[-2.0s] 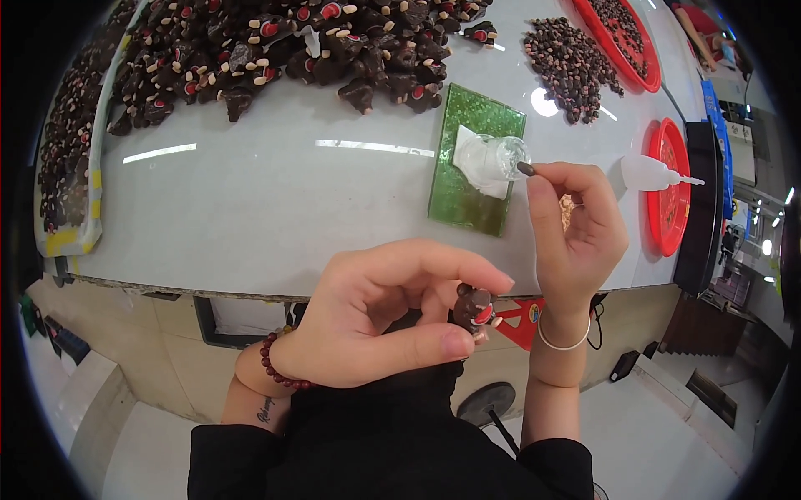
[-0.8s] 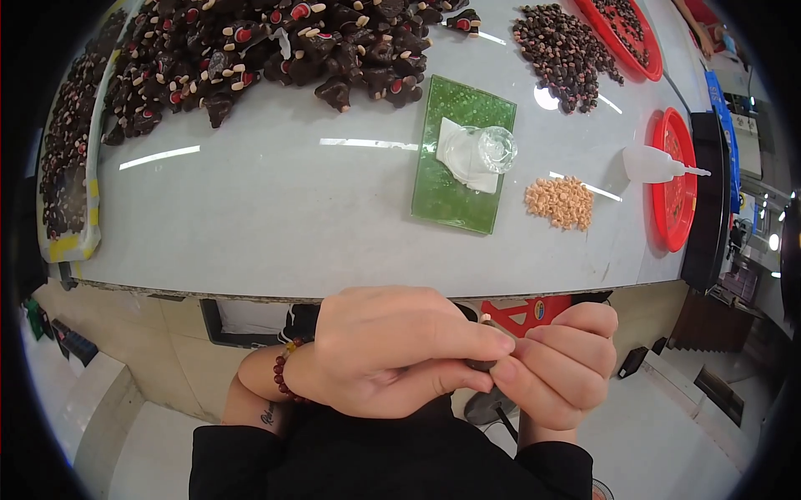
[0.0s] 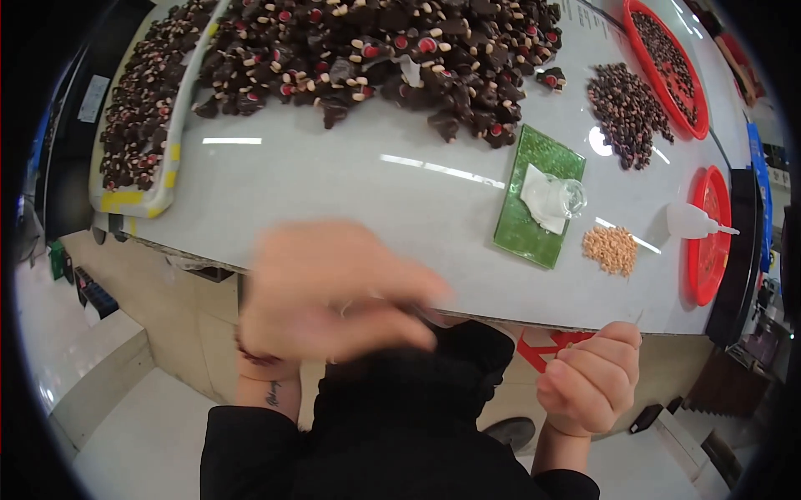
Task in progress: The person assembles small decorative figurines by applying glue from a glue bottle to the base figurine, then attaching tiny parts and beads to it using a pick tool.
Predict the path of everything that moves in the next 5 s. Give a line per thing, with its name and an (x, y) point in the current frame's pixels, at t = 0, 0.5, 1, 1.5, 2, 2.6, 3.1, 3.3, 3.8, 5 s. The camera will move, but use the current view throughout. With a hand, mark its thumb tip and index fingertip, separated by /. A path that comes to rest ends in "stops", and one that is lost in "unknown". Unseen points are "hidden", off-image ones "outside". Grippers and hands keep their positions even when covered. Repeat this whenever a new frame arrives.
brown figurine with red spot: hidden (197, 117) (409, 356) (491, 348) (506, 346) (502, 330) (507, 343) (502, 338) (496, 346) (520, 343)
tiny beige part: hidden hidden hidden hidden (617, 296) (547, 358) (577, 249) (584, 210) (573, 210) (542, 357)
left hand: (438, 342)/(420, 286) (209, 108)/(188, 100) (388, 365)/(381, 334) (494, 364)/(503, 362) (515, 355)/(523, 349) (512, 346)/(526, 347) (519, 362)/(548, 326) (505, 359)/(532, 325) (486, 384)/(508, 336) (494, 325)/(535, 320)
right hand: (536, 369)/(548, 374) (563, 338)/(572, 337) (598, 270)/(605, 264) (615, 295)/(629, 294) (615, 297)/(623, 286) (530, 363)/(544, 348) (593, 241)/(607, 237) (588, 216)/(597, 207) (589, 213)/(596, 202) (515, 347)/(550, 345)

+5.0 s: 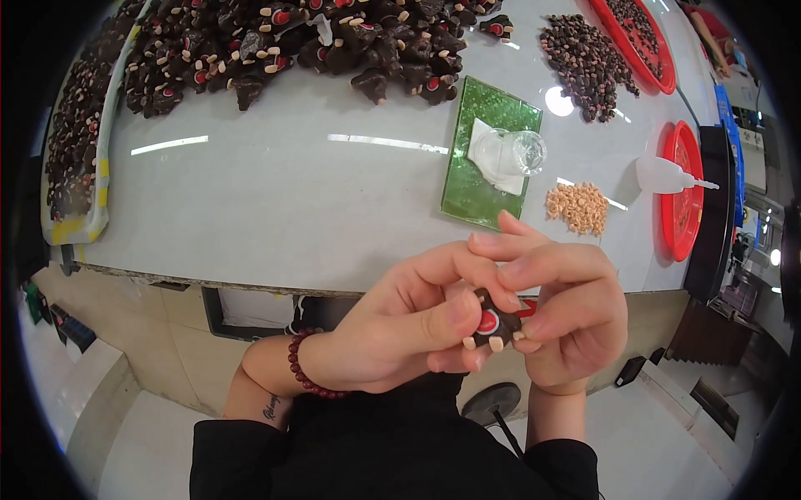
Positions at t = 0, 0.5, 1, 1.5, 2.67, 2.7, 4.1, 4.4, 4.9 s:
brown figurine with red spot: (492, 322) (512, 334) (490, 278) (493, 290) (498, 347) (501, 347) (432, 285) (481, 325) (492, 350)
small dark brown part: hidden hidden hidden hidden hidden hidden (552, 176) (518, 374) hidden
tiny beige part: (518, 336) (539, 340) (511, 274) (517, 294) hidden hidden hidden hidden hidden
left hand: (459, 306)/(507, 295) (472, 319)/(522, 318) (468, 247)/(506, 247) (459, 256)/(515, 262) (503, 378)/(495, 336) (502, 371)/(496, 335) (433, 359)/(430, 246) (460, 377)/(482, 289) (506, 374)/(516, 320)
right hand: (486, 327)/(526, 322) (516, 350)/(550, 329) (618, 151)/(618, 136) (623, 139)/(622, 119) (493, 342)/(511, 325) (495, 339)/(513, 323) (556, 191)/(563, 180) (516, 349)/(542, 362) (503, 343)/(519, 351)

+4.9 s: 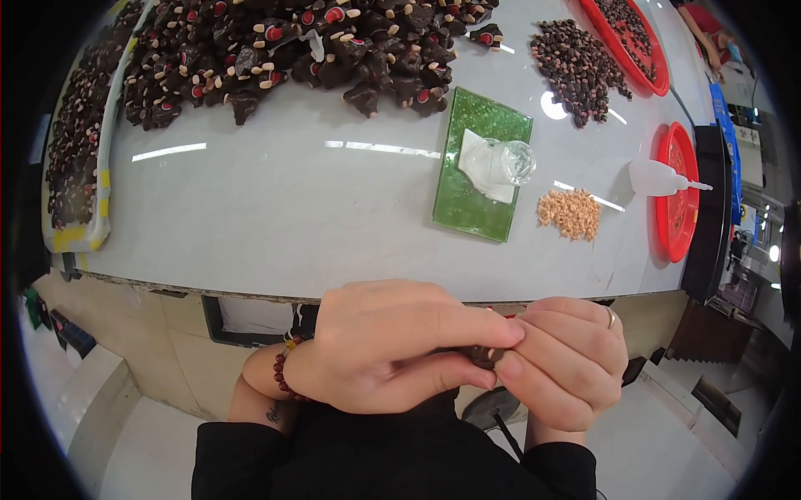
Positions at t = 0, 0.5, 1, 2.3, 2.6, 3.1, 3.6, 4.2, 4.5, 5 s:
brown figurine with red spot: hidden hidden hidden (468, 321) (461, 322) (439, 331) (438, 327) (452, 319) (471, 315) (482, 318)
tiny beige part: hidden hidden hidden (573, 292) (562, 250) (536, 182) (531, 176) (482, 331) (497, 322) hidden
left hand: (496, 379)/(505, 326) (474, 372)/(473, 338) (118, 121)/(100, 101) (446, 317)/(485, 306) (442, 311)/(467, 313) (421, 322)/(461, 318) (423, 320)/(459, 318) (413, 291)/(465, 310) (438, 288)/(485, 309) (461, 297)/(497, 309)
right hand: (494, 348)/(507, 356) (489, 350)/(499, 360) (510, 310)/(513, 317) (565, 287)/(586, 280) (558, 259)/(571, 254) (547, 192)/(561, 175) (553, 181)/(558, 166) (481, 316)/(497, 320) (490, 307)/(517, 315) (497, 314)/(516, 313)

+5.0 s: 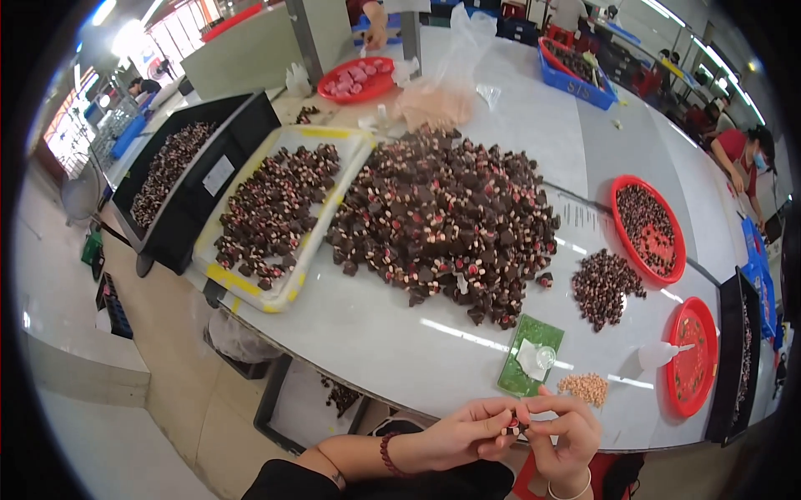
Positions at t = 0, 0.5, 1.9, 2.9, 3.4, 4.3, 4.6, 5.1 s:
brown figurine with red spot: (514, 426) hidden (587, 430) (580, 432) (579, 430) (569, 433) stops
white tissue scrap: (373, 121) (373, 121) (363, 90) (344, 106) (375, 111) hidden hidden hidden
left hand: (506, 412)/(524, 422) (516, 439)/(535, 426) (354, 100)/(356, 97) (337, 100)/(337, 109) (373, 113)/(368, 118) (383, 126)/(375, 128) (401, 124)/(402, 105) (268, 45)/(242, 11)
right hand: (523, 427)/(533, 425) (539, 452)/(532, 418) (588, 412)/(591, 410) (581, 412)/(584, 411) (581, 411)/(585, 410) (573, 415)/(574, 412) stops

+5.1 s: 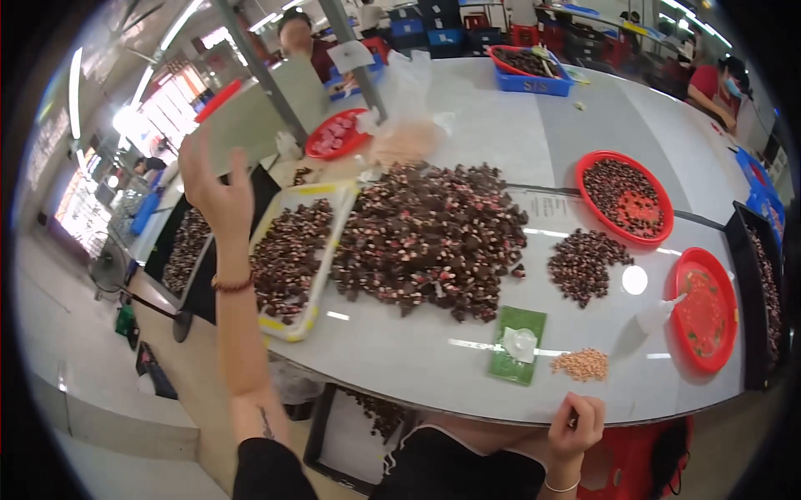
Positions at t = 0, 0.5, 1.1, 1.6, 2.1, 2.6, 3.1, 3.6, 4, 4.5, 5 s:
brown figurine with red spot: (572, 419) (559, 418) (557, 407) (519, 412) (489, 408) (477, 428) (485, 411) (504, 424) (484, 410) (469, 408) (481, 398)
small dark brown part: hidden hidden hidden hidden hidden (574, 302) (558, 333) (536, 370) (512, 404) (530, 344) (521, 348)
left hand: (236, 148)/(209, 126) (329, 172)/(330, 174) (452, 427)/(476, 421) (509, 428)/(518, 391) (482, 427)/(494, 390) (469, 437)/(493, 426) (484, 421)/(493, 419) (501, 417)/(504, 426) (491, 413)/(500, 410) (463, 413)/(482, 403) (475, 413)/(488, 386)
right hand: (570, 401)/(571, 398) (559, 398)/(559, 395) (550, 413)/(551, 393) (522, 418)/(536, 383) (573, 352)/(576, 335) (580, 308)/(581, 302) (531, 418)/(518, 404) (507, 426)/(515, 410) (524, 403)/(524, 392) (537, 353)/(539, 350) (533, 355)/(533, 352)

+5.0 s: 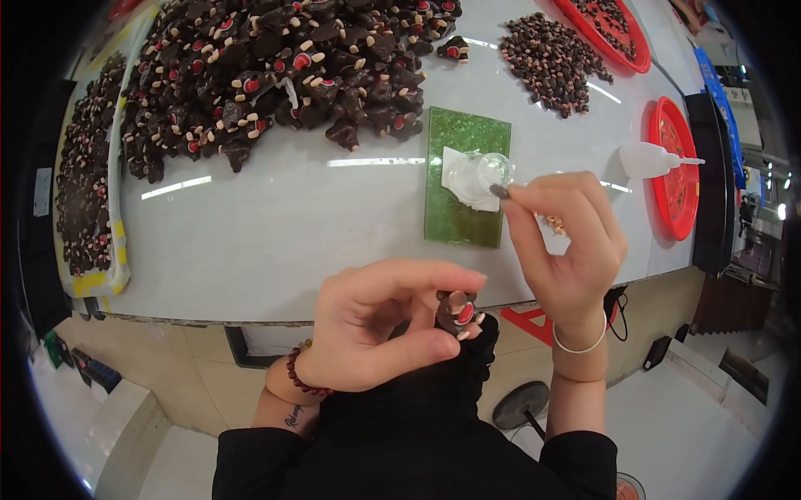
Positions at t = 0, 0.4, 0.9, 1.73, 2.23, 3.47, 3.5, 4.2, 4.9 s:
brown figurine with red spot: (458, 314) (486, 335) (500, 329) hidden hidden hidden hidden hidden hidden
brown figurine with red spot: hidden hidden hidden hidden hidden hidden hidden (492, 318) (507, 340)
small dark brown part: (499, 191) (501, 355) hidden hidden hidden hidden hidden hidden hidden
small dark brown part: hidden hidden hidden (515, 295) (521, 315) (552, 321) (552, 320) (549, 345) (513, 347)
thin metal pick tool: hidden hidden hidden (534, 310) (503, 312) hidden hidden hidden hidden
left hand: (460, 357)/(459, 277) (476, 362)/(485, 304) (496, 357)/(504, 330) (499, 319)/(500, 272) (496, 351)/(511, 297) (330, 184)/(341, 136) (339, 183)/(357, 137) (499, 336)/(489, 300) (510, 363)/(521, 312)
right hand: (520, 205)/(528, 202) (515, 328)/(518, 349) (523, 340)/(512, 350) (538, 306)/(554, 302) (523, 308)/(544, 303) (547, 327)/(563, 317) (548, 327)/(564, 316) (552, 350)/(555, 333) (510, 348)/(524, 337)

